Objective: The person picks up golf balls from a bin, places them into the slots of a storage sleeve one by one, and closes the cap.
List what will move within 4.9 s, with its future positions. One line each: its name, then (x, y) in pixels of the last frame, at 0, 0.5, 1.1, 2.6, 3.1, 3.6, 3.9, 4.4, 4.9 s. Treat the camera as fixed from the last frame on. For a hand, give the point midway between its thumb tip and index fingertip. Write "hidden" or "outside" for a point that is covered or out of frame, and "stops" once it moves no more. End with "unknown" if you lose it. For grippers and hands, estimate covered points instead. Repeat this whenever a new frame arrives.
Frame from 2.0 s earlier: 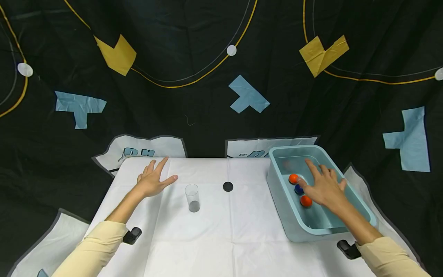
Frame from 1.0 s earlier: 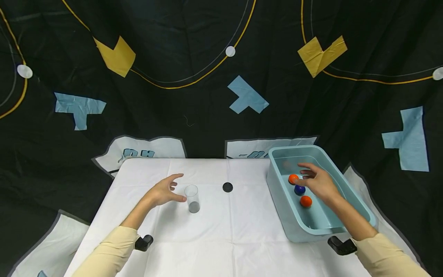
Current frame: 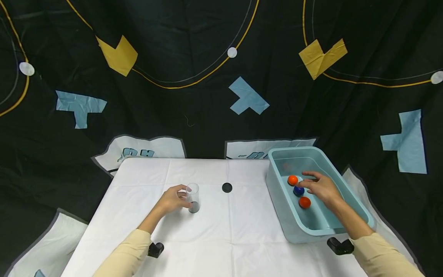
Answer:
clear plastic golf ball sleeve: (193, 198) (194, 196) (197, 189) (197, 193) (196, 192) (196, 192) (195, 192) (197, 190) (202, 189)
orange golf ball: (305, 202) (305, 202) (305, 202) (305, 202) (306, 202) (305, 202) (304, 201) (305, 192) (304, 177)
left hand: (192, 199) (195, 196) (200, 187) (200, 192) (199, 192) (199, 192) (200, 191) (202, 189) (206, 187)
right hand: (301, 178) (303, 178) (309, 173) (309, 193) (307, 196) (305, 199) (305, 198) (305, 189) (302, 173)

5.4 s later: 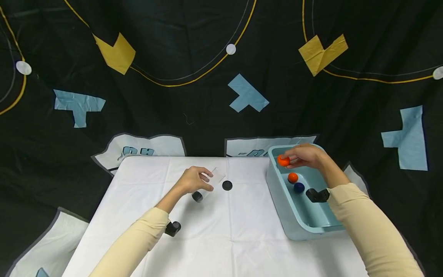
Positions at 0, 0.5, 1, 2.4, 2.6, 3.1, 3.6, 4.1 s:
clear plastic golf ball sleeve: (208, 185) (217, 185) (217, 184) (216, 185) (216, 185) (213, 184) stops
orange golf ball: (283, 161) (252, 162) (236, 168) (223, 179) (207, 193) (204, 191) (203, 191) (200, 192)
left hand: (213, 184) (222, 184) (223, 184) (223, 185) (222, 185) (218, 184) (217, 183) (214, 184)
right hand: (282, 156) (251, 159) (235, 166) (230, 173) (231, 173) (248, 158) (281, 151) (301, 161)

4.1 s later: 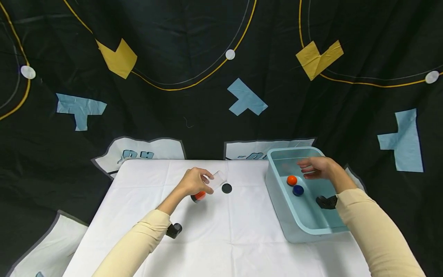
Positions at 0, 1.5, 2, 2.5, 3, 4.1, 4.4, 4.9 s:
blue golf ball: (298, 191) (298, 191) (298, 191) (296, 189) (296, 189) (293, 161) (279, 153) (248, 167)
right hand: (300, 163) (305, 185) (304, 186) (301, 188) (301, 189) (292, 158) (278, 151) (247, 166)

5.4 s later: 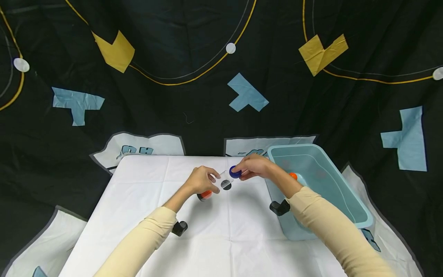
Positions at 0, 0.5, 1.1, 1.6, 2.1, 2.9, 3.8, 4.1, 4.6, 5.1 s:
clear plastic golf ball sleeve: (215, 185) (216, 186) (216, 187) (215, 187) (212, 188) (210, 189) (208, 190) (206, 190) (205, 192) (203, 192)
orange golf ball: (206, 193) (207, 194) (207, 195) (206, 195) (204, 195) (202, 196) (200, 198) (198, 199) stops
blue golf ball: (235, 172) (230, 176) (230, 177) (215, 186) (213, 187) (211, 188) (209, 189) (207, 189) (205, 192) (204, 192)
left hand: (220, 186) (221, 186) (221, 187) (220, 187) (218, 187) (216, 188) (214, 190) (212, 190) (211, 192) (209, 192)
right hand: (235, 170) (230, 175) (230, 177) (235, 172) (265, 151) (298, 163) (302, 176) (299, 178) (298, 178) (294, 179)

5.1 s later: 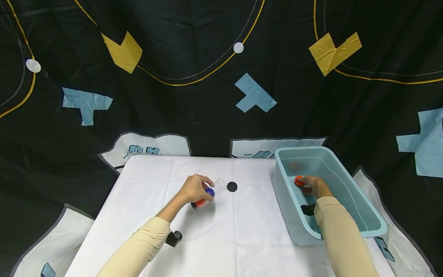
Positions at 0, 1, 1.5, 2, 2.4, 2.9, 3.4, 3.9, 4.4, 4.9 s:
clear plastic golf ball sleeve: (208, 194) (212, 192) (217, 191) (222, 190) (225, 188) (225, 187) (224, 187) (213, 192) (208, 194) (207, 194)
orange golf ball: (201, 202) (203, 200) (208, 198) (212, 196) (216, 194) (216, 194) (215, 194) (204, 198) (199, 201) (199, 202)
blue golf ball: (209, 193) (213, 191) (218, 189) (222, 188) (226, 186) (226, 186) (225, 187) (214, 190) (208, 193) (207, 193)
orange golf ball: (300, 181) (299, 165) (291, 156) (265, 168) (249, 176) (242, 179) (235, 181) (222, 186) (217, 188) (216, 188)
left hand: (215, 194) (218, 192) (223, 190) (228, 189) (231, 187) (231, 187) (230, 188) (219, 192) (213, 194) (213, 194)
right hand: (303, 182) (300, 163) (291, 153) (265, 164) (248, 174) (241, 177) (239, 177) (241, 176) (237, 182) (235, 186)

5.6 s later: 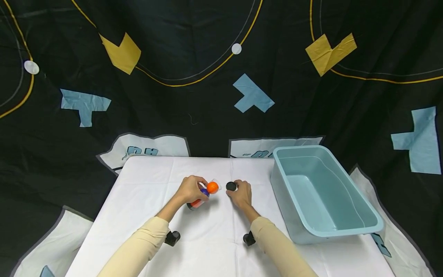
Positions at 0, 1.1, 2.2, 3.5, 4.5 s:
clear plastic golf ball sleeve: (204, 194) (210, 194) (220, 197) stops
orange golf ball: (196, 202) (203, 202) (213, 206) (216, 208) (216, 209)
blue golf ball: (204, 192) (211, 192) (221, 197) stops
orange golf ball: (213, 188) (219, 187) (229, 191) stops
left hand: (210, 194) (217, 194) (226, 198) stops

